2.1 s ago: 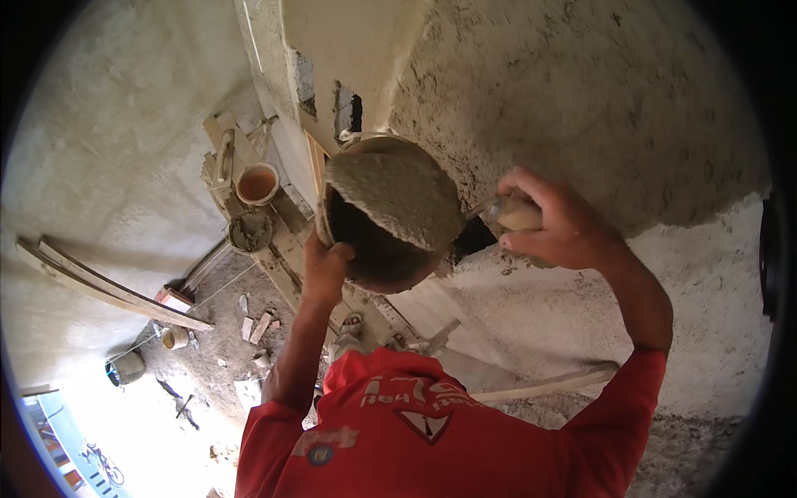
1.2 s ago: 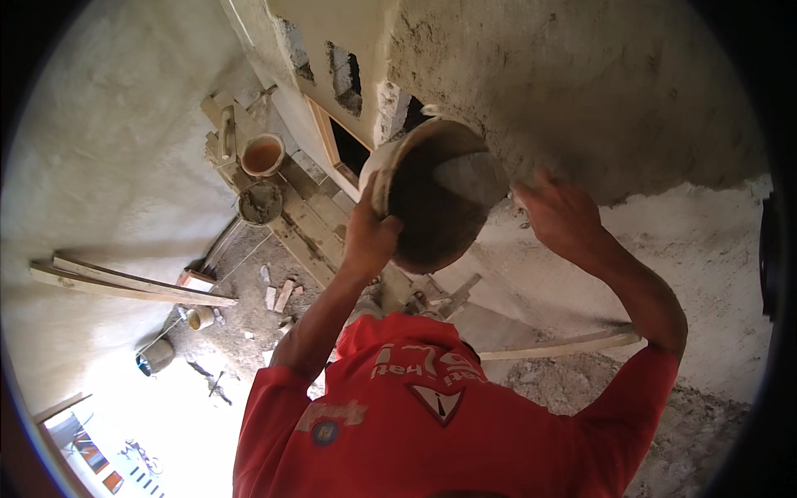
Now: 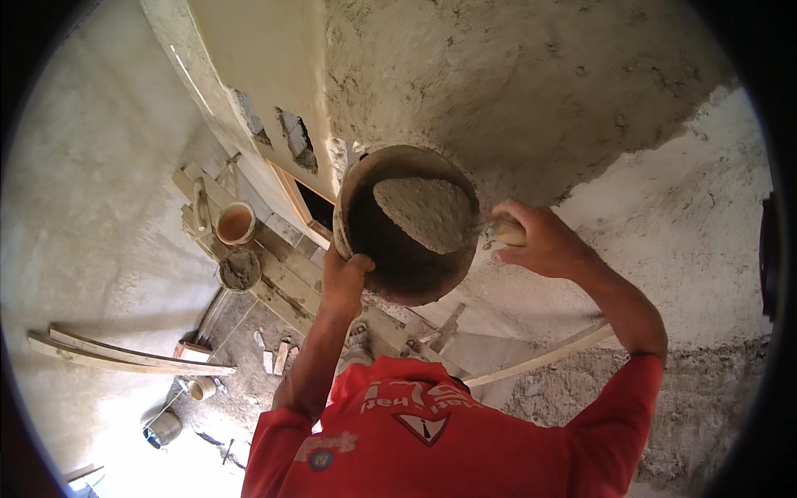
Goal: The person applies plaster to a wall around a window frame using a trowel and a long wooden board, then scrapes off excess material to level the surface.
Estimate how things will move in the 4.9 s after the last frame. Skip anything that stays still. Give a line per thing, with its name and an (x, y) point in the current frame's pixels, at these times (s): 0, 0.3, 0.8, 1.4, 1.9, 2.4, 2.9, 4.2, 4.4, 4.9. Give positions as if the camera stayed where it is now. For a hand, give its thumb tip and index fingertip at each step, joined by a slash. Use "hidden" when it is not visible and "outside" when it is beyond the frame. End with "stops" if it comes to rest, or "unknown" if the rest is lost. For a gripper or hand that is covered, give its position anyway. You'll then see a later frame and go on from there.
mortar-coated plastic bucket: (406, 225) (403, 244) (440, 255) (502, 264) (508, 264) (473, 267) (447, 278) (507, 274) (501, 264) (469, 257)
wooden-handled trowel: (457, 225) (499, 235) (633, 156) (526, 267) (505, 276) (532, 266) (635, 196) (498, 288) (510, 273) (543, 275)
left hand: (367, 262)/(363, 234) (372, 270)/(366, 246) (410, 290)/(400, 254) (476, 289)/(464, 234) (473, 294)/(462, 245) (443, 297)/(436, 274) (425, 313)/(418, 288) (473, 303)/(460, 256) (465, 301)/(455, 262) (434, 297)/(426, 269)
right hand: (498, 252)/(496, 218) (571, 254)/(552, 195) (647, 183)/(644, 152) (534, 285)/(530, 271) (524, 297)/(523, 277) (564, 290)/(563, 267) (643, 228)/(642, 213) (515, 307)/(512, 284) (532, 291)/(531, 270) (584, 293)/(589, 262)

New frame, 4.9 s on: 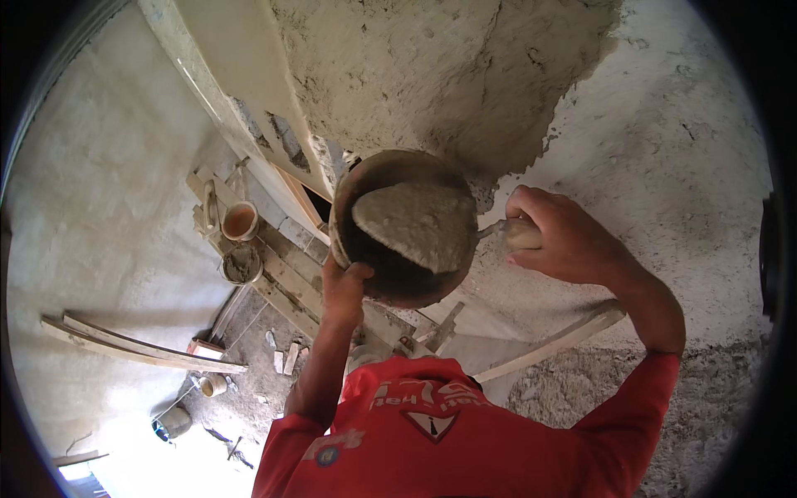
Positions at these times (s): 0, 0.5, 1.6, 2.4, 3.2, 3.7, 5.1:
mortar-coated plastic bucket: (403, 229) (381, 244) (440, 242) (364, 217) (338, 248) (373, 246) (376, 235)
wooden-handled trowel: (455, 233) (661, 65) (461, 274) (393, 191) (557, 34) (418, 263) (413, 223)
left hand: (365, 267)/(360, 241) (349, 284)/(345, 259) (408, 282)/(395, 224) (338, 269)/(323, 237) (321, 293)/(306, 265) (351, 291)/(333, 257) (343, 268)/(336, 237)
right hand: (514, 256)/(513, 217) (662, 103)/(664, 89) (464, 286)/(457, 266) (446, 219)/(441, 183) (557, 63)/(565, 33) (438, 282)/(424, 273) (427, 254)/(428, 247)

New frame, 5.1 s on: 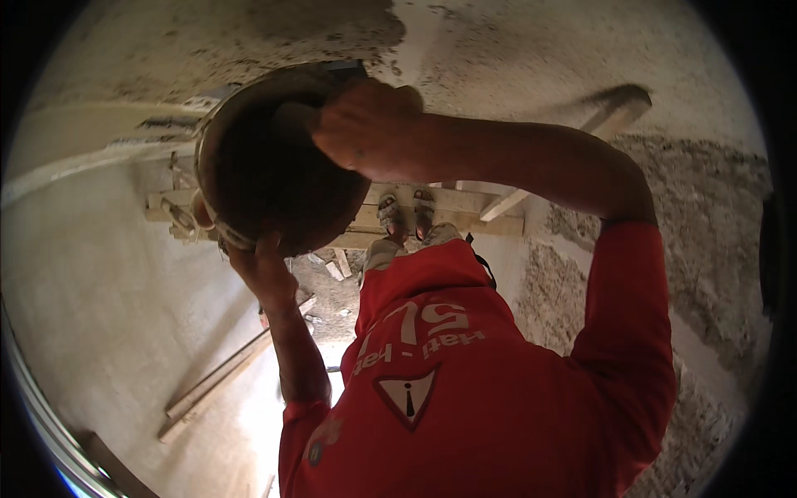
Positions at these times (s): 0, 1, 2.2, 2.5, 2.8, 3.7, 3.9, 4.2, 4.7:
mortar-coated plastic bucket: (281, 162) (301, 178) (295, 172) (261, 159) (233, 184) (255, 204) (281, 172) (284, 167) (249, 173)
wooden-handled trowel: (305, 121) (323, 156) (332, 150) (323, 129) (224, 191) hidden (368, 121) (355, 164) (322, 163)
left hand: (272, 230)/(244, 201) (282, 234)/(269, 207) (291, 240)/(228, 212) (269, 234)/(229, 210) (259, 247)/(221, 231) (279, 263)/(248, 251) (300, 239)/(263, 221) (318, 238)/(257, 223) (276, 253)/(220, 230)
right hand: (349, 143)/(345, 133) (356, 188)/(352, 176) (378, 158)/(359, 129) (381, 131)/(359, 98) (306, 155)/(252, 108) unknown

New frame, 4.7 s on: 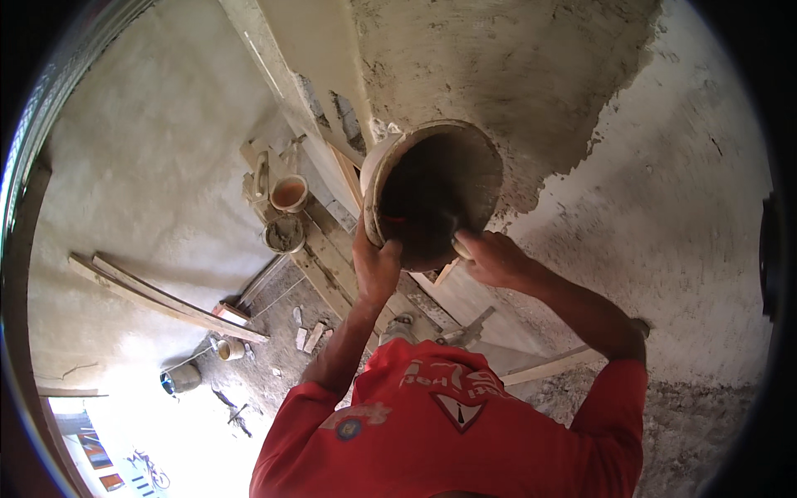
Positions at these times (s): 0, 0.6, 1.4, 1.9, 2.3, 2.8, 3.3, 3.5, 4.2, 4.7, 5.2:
mortar-coated plastic bucket: (432, 195) (447, 206) (447, 202) (446, 187) (456, 186) (452, 175) (415, 156) (366, 157) (353, 200) (408, 197) (406, 179)
wooden-handled trowel: (452, 233) (473, 193) (483, 202) (514, 169) (493, 215) (465, 201) (453, 172) (393, 124) hidden (441, 224) (408, 191)
left hand: (395, 245)/(382, 201) (404, 240)/(396, 194) (410, 237)/(395, 189) (419, 230)/(400, 178) (428, 223)/(406, 174) (413, 221)/(397, 176) (381, 206)/(365, 174) (344, 212)/(326, 184) (336, 245)/(321, 222) (385, 243)/(366, 212) (379, 234)/(355, 191)
right hand: (471, 259)/(464, 235) (498, 233)/(485, 214) (490, 239)/(489, 222) (511, 195)/(513, 184) (497, 231)/(501, 218) (486, 229)/(491, 209) (492, 198)/(497, 175) (461, 152)/(461, 114) outside (458, 257)/(449, 246) (403, 221)/(407, 207)

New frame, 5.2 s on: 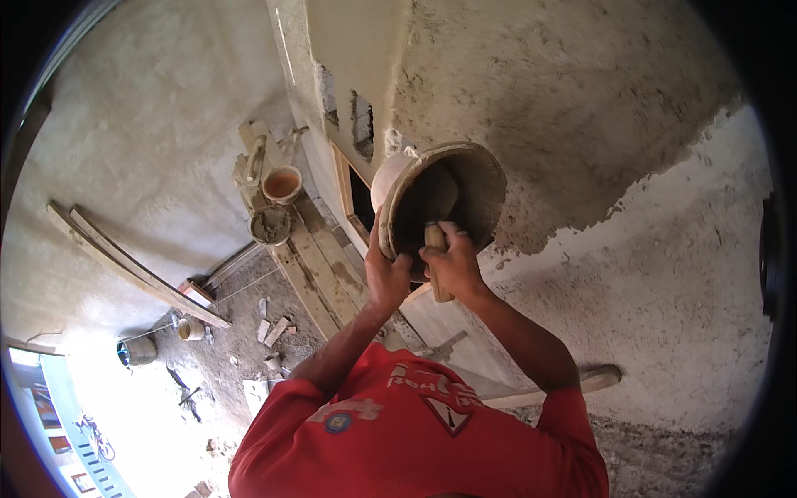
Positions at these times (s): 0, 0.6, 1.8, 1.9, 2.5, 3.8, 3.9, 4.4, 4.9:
mortar-coated plastic bucket: (438, 208) (443, 204) (428, 193) (430, 192) (448, 193) (469, 189) (465, 188) (457, 179) (456, 204)
wooden-handled trowel: (435, 219) (470, 196) (486, 195) (490, 168) (506, 199) (517, 204) (501, 211) (512, 193) (472, 245)
left hand: (400, 257)/(384, 209) (397, 240)/(390, 196) (407, 240)/(379, 193) (407, 239)/(379, 193) (422, 244)/(396, 197) (430, 244)/(419, 191) (430, 242)/(417, 190) (419, 235)/(404, 183) (418, 241)/(408, 189)
right hand: (425, 248)/(430, 234) (495, 230)/(480, 203) (508, 236)/(500, 201) (516, 228)/(510, 195) (528, 232)/(518, 209) (528, 233)/(517, 207) (519, 238)/(507, 213) (528, 223)/(520, 195) (478, 256)/(472, 240)

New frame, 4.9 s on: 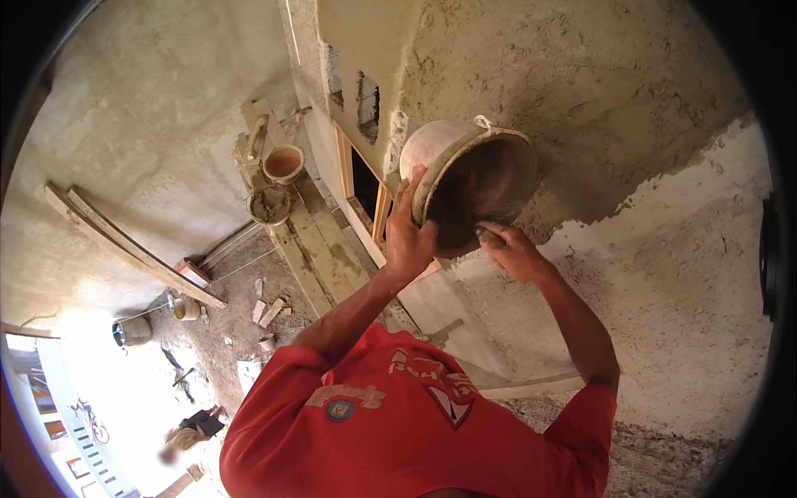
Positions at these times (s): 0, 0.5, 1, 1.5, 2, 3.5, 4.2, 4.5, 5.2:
mortar-coated plastic bucket: (468, 187) (425, 153) (385, 179) (372, 204) (430, 218) (256, 280) (322, 261) (326, 252) (323, 254)
wooden-handled trowel: (479, 230) (468, 183) (429, 95) hidden (543, 257) (288, 188) (272, 204) stops
left hand: (427, 223)/(420, 169) (384, 199)/(367, 167) (355, 226)/(338, 194) (348, 247)/(333, 220) (395, 261)/(383, 232) (266, 311)/(255, 313) (331, 298)/(326, 289) (341, 283)/(335, 279) (324, 286)/(318, 290)
right hand: (485, 242)/(479, 226) (512, 221)/(511, 189) (604, 156)/(582, 72) unknown

